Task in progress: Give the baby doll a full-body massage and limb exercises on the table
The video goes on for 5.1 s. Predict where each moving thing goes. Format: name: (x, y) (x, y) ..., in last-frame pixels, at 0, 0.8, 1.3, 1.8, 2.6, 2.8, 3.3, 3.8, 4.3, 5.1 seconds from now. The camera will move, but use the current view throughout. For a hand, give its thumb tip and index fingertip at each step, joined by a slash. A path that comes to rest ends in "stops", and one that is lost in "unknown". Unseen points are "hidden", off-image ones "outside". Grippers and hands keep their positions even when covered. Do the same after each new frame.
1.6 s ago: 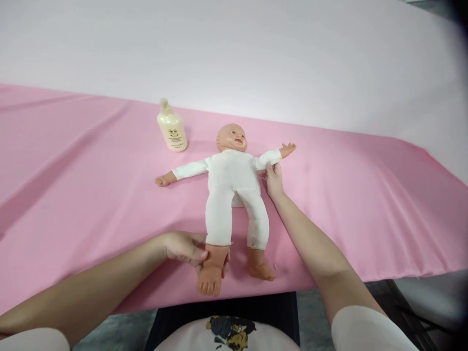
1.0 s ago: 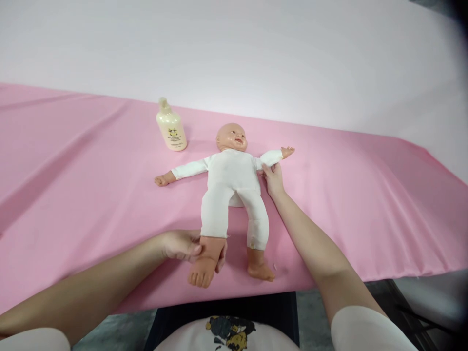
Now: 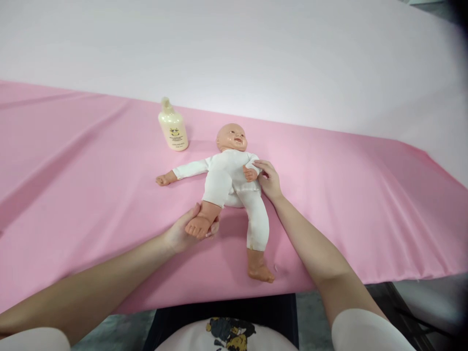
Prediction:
right hand: (258, 174)/(252, 166) (268, 161)/(269, 163) (268, 162)/(269, 160) (262, 166)/(264, 162) (260, 167)/(261, 162) (269, 162)/(268, 161) (270, 161)/(269, 160) (270, 161)/(269, 161) (268, 162)/(267, 161) (262, 165)/(264, 163)

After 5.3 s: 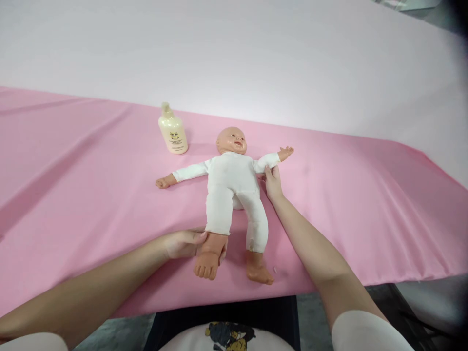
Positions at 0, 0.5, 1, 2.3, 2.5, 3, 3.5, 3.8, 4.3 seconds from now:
left hand: (207, 233)/(223, 254) (195, 207)/(217, 231) (203, 228)/(222, 247) (203, 231)/(222, 252) (203, 234)/(222, 256) (196, 206)/(218, 232) stops
right hand: (266, 164)/(266, 163) (255, 175)/(254, 167) (259, 169)/(259, 166) (258, 169)/(259, 166) (265, 165)/(264, 165) (257, 174)/(253, 167) stops

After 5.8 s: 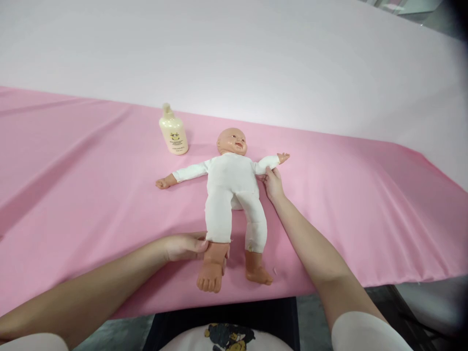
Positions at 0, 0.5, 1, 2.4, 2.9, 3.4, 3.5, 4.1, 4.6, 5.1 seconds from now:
left hand: (206, 243)/(227, 257) (200, 203)/(219, 227) (210, 261)/(225, 274) unknown
right hand: (266, 165)/(265, 165) (252, 179)/(249, 172) (259, 169)/(261, 167) (257, 176)/(256, 167) (265, 167)/(267, 165) (256, 175)/(250, 170) (256, 176)/(249, 171) (264, 168)/(265, 167) (257, 174)/(255, 166) (256, 176)/(250, 168)

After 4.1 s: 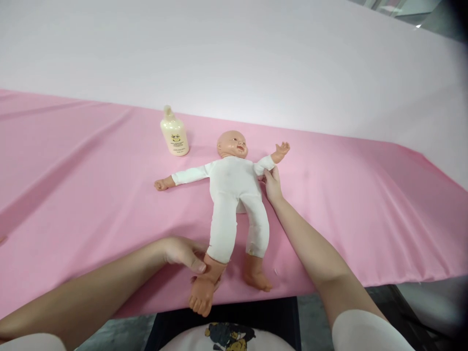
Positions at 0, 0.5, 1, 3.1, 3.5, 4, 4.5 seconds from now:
left hand: (206, 272)/(213, 293) (199, 208)/(216, 230) (205, 202)/(219, 217) (199, 204)/(217, 220) (204, 215)/(223, 225) (206, 232)/(226, 248) (207, 203)/(216, 228)
right hand: (264, 169)/(265, 168) (257, 174)/(255, 167) (256, 177)/(250, 169) (253, 175)/(252, 169) (254, 175)/(252, 168) (264, 167)/(263, 167) (253, 177)/(249, 169)

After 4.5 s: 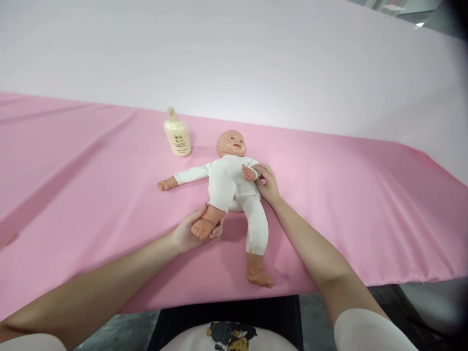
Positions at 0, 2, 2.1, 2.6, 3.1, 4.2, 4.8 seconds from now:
left hand: (209, 202)/(218, 226) (206, 203)/(220, 224) (207, 203)/(221, 226) (207, 266)/(226, 271) unknown
right hand: (254, 176)/(250, 169) (256, 177)/(249, 172) (256, 176)/(250, 171) (265, 168)/(267, 164) (258, 173)/(257, 166) (256, 178)/(247, 171) (260, 172)/(260, 164)

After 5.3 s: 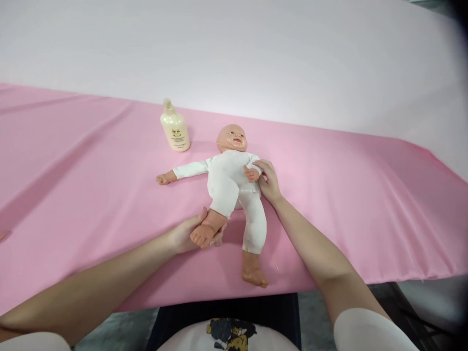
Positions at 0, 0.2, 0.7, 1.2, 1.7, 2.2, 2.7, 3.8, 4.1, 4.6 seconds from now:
left hand: (208, 206)/(223, 233) (208, 204)/(223, 229) (211, 207)/(226, 230) (216, 238)/(231, 250) (218, 223)/(234, 230) (217, 210)/(232, 223) (223, 213)/(216, 192) (186, 162)/(193, 161) (177, 156)/(182, 156) (188, 170)/(184, 158)
right hand: (258, 172)/(253, 165) (257, 174)/(249, 166) (257, 173)/(251, 166) (269, 164)/(269, 160) (290, 160)/(296, 153) (280, 163)/(286, 152) (280, 162)/(284, 159) (278, 162)/(282, 161) (281, 159)/(280, 162) (282, 162)/(282, 164)

